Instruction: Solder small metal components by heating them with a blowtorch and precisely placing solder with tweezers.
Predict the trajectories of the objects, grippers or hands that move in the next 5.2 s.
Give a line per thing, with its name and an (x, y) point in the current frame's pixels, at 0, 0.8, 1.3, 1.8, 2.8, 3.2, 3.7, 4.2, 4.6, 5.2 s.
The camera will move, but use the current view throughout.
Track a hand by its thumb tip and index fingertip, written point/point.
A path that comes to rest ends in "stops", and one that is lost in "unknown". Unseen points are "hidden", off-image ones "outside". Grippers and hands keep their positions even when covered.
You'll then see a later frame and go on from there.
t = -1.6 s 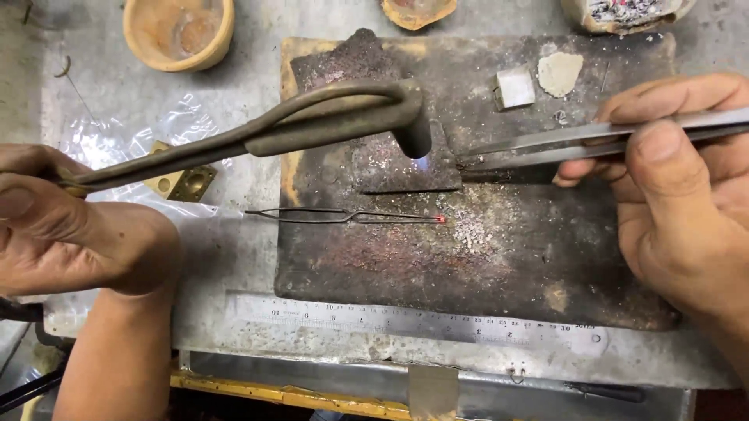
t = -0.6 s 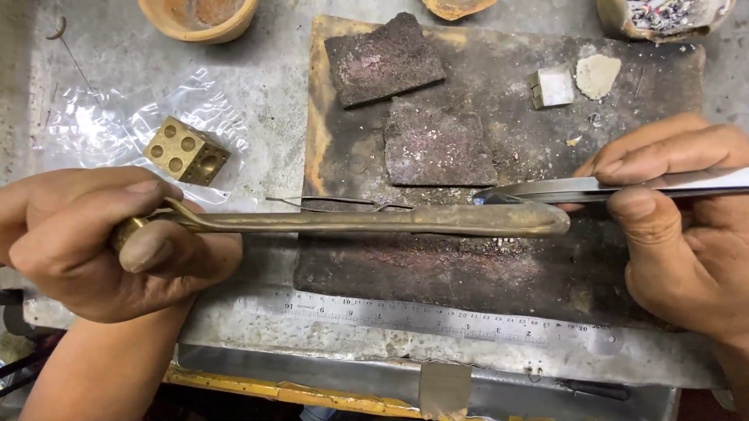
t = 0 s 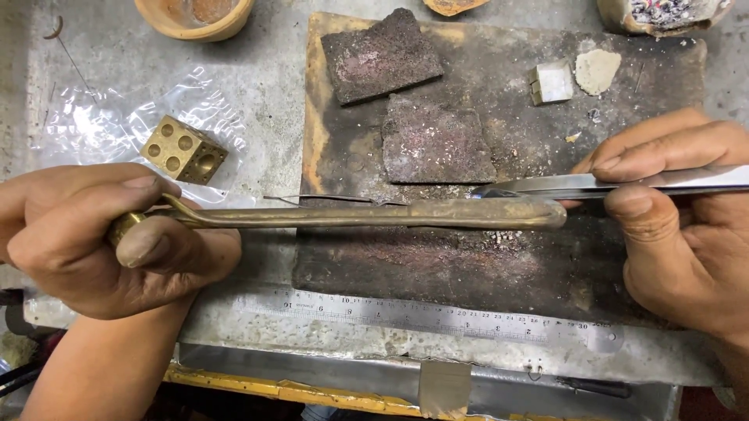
brass blowtorch: (304, 216) (304, 217) (301, 214) (293, 213) (292, 209) (290, 207) (296, 215) (289, 217) (291, 212) (289, 207)
left hand: (153, 214)/(145, 180) (141, 216)/(139, 180) (147, 204)/(140, 174) (110, 222)/(112, 180) (106, 218)/(114, 173) (105, 215)/(111, 173) (123, 221)/(121, 178) (96, 226)/(107, 179) (101, 219)/(107, 176) (109, 210)/(107, 174)

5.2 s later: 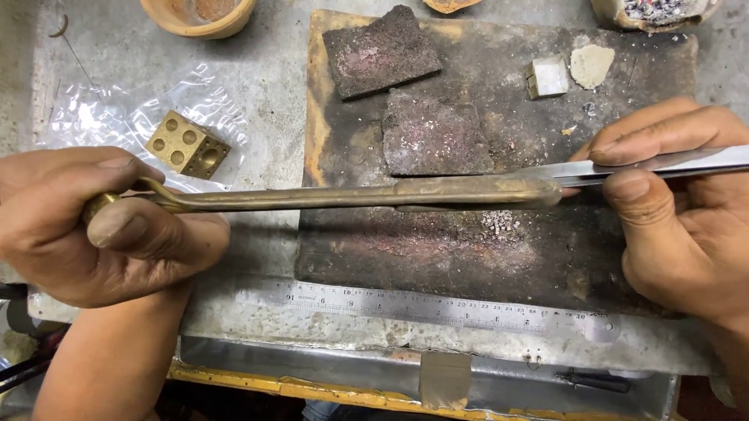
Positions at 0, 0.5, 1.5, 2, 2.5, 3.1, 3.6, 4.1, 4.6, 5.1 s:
brass blowtorch: (293, 199) (297, 205) (269, 192) (289, 214) (291, 216) (297, 223) stops
long steel tweezers: (616, 170) (616, 169) (631, 156) (641, 242) (635, 241) stops
left hand: (121, 199)/(117, 166) (127, 211)/(127, 168) (84, 194)/(110, 164) (134, 193)/(126, 176) (105, 205)/(112, 177) (144, 207)/(127, 180) (139, 211)/(128, 180) (132, 211)/(125, 185) (140, 213)/(120, 179) (133, 216)/(121, 183)
right hand: (620, 173)/(618, 151) (620, 170)/(621, 150) (667, 170)/(677, 131) (634, 235)/(631, 239) (624, 237)/(622, 235) (619, 234)/(624, 237) (619, 228)/(623, 238) (615, 227)/(621, 240) (616, 226)/(623, 239) (615, 223)/(618, 234)

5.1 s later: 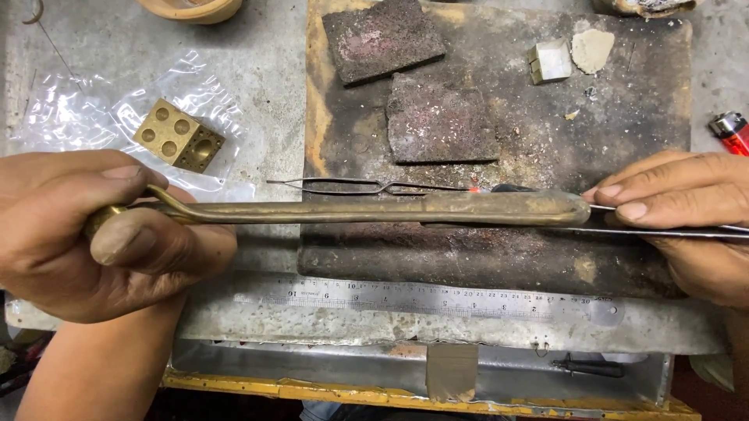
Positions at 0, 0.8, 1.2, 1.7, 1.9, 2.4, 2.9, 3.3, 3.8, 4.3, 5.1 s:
brass blowtorch: (304, 212) (283, 182) (279, 191) (300, 208) (302, 208) (303, 207) (299, 198) (298, 204) (279, 203) (271, 209) (291, 209)
long steel tweezers: (638, 222) (659, 157) (650, 84) (625, 92) (618, 96) (618, 98) (626, 96) (629, 100) (634, 101) (627, 107) (622, 112)
left hand: (131, 207)/(115, 174) (95, 175)/(101, 150) (125, 179)/(90, 149) (136, 198)/(124, 165) (144, 200)/(120, 164) (136, 203)/(126, 167) (159, 181)/(122, 156) (142, 186)/(131, 160) (91, 193)/(92, 160) (69, 214)/(100, 165) (137, 192)/(114, 165)
right hand: (619, 209)/(622, 219) (692, 162)/(696, 134) (665, 83)/(667, 50) (622, 103)/(632, 66) (620, 108)/(629, 69) (616, 109)/(628, 73) (630, 100)/(636, 68) (644, 96)/(647, 64) (631, 109)/(642, 75) (627, 110)/(644, 83) (625, 113)/(646, 86)

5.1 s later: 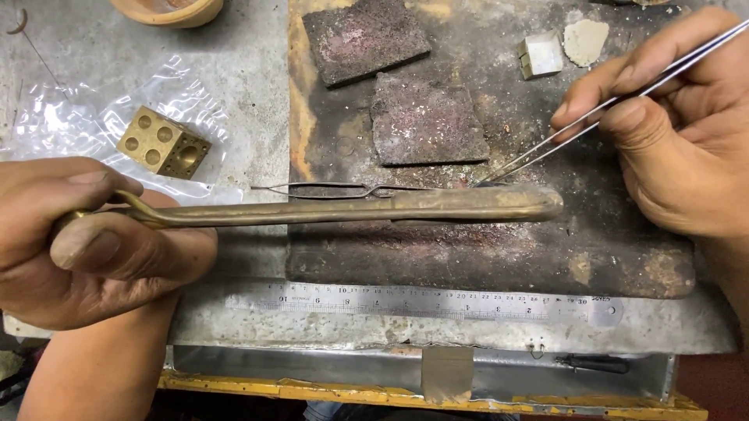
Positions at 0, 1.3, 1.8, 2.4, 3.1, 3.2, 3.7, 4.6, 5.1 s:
brass blowtorch: (275, 213) (278, 205) (277, 206) (278, 205) (279, 205) (280, 205) (270, 186) (280, 202) (279, 201)
left hand: (112, 202)/(90, 174) (88, 206)/(96, 172) (95, 208)/(96, 172) (90, 205)/(97, 169) (98, 198)/(99, 171) (95, 198)/(97, 169) (78, 192)/(95, 156) (120, 191)/(100, 166) (131, 191)/(103, 165)

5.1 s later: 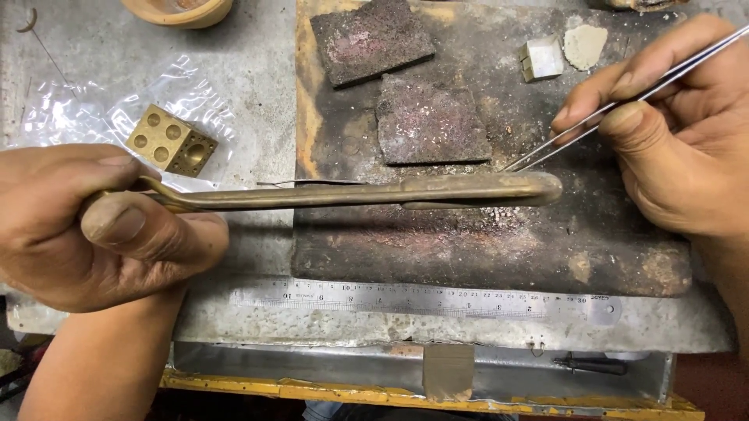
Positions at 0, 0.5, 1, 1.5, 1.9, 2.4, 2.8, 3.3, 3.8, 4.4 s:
brass blowtorch: (287, 198) (286, 197) (286, 197) (278, 187) (278, 186) (284, 191) (278, 165) (241, 132) (239, 169) (260, 164)
long steel tweezers: (618, 104) (620, 104) (619, 104) (619, 104) (619, 104) (633, 91) (676, 73) (691, 52) (717, 41) (683, 42)
left hand: (144, 185)/(115, 159) (147, 189)/(118, 162) (137, 187)/(117, 160) (107, 182)/(111, 156) (107, 180)/(108, 152) (119, 186)/(124, 156) (73, 171)/(101, 142) outside/(65, 136) (11, 201)/(95, 152) (52, 188)/(96, 162)
right hand: (617, 112)/(641, 81) (614, 109)/(641, 80) (616, 110)/(640, 80) (614, 110)/(642, 79) (615, 110)/(640, 78) (628, 103)/(648, 70) (661, 84)/(676, 56) (706, 54)/(715, 33) (706, 58)/(719, 32) (676, 64)/(683, 30)

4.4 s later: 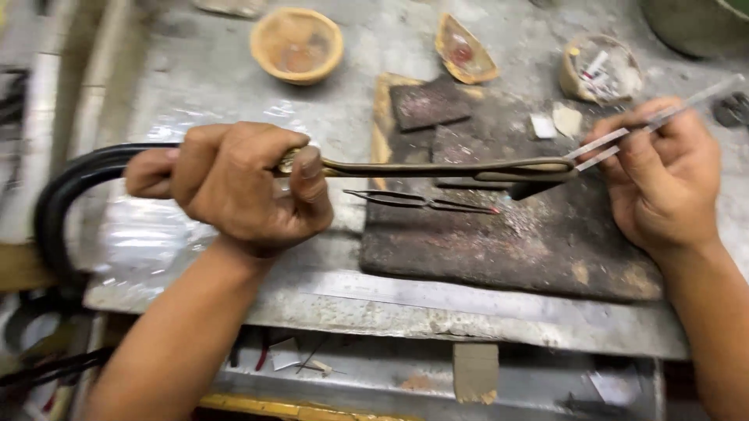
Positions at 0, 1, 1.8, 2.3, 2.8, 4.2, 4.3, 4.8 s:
brass blowtorch: (380, 170) hidden (190, 101) stops
long steel tweezers: (638, 130) (634, 154) (633, 159) (664, 135) (664, 134) (670, 171) stops
left hand: (294, 155)/(295, 151) (134, 115)/(96, 129) (415, 205)/(411, 197) stops
right hand: (635, 141)/(636, 124) (621, 166)/(628, 151) (603, 168)/(618, 158) (647, 131)/(663, 127) (643, 130)/(652, 125) (647, 179)/(654, 168) stops

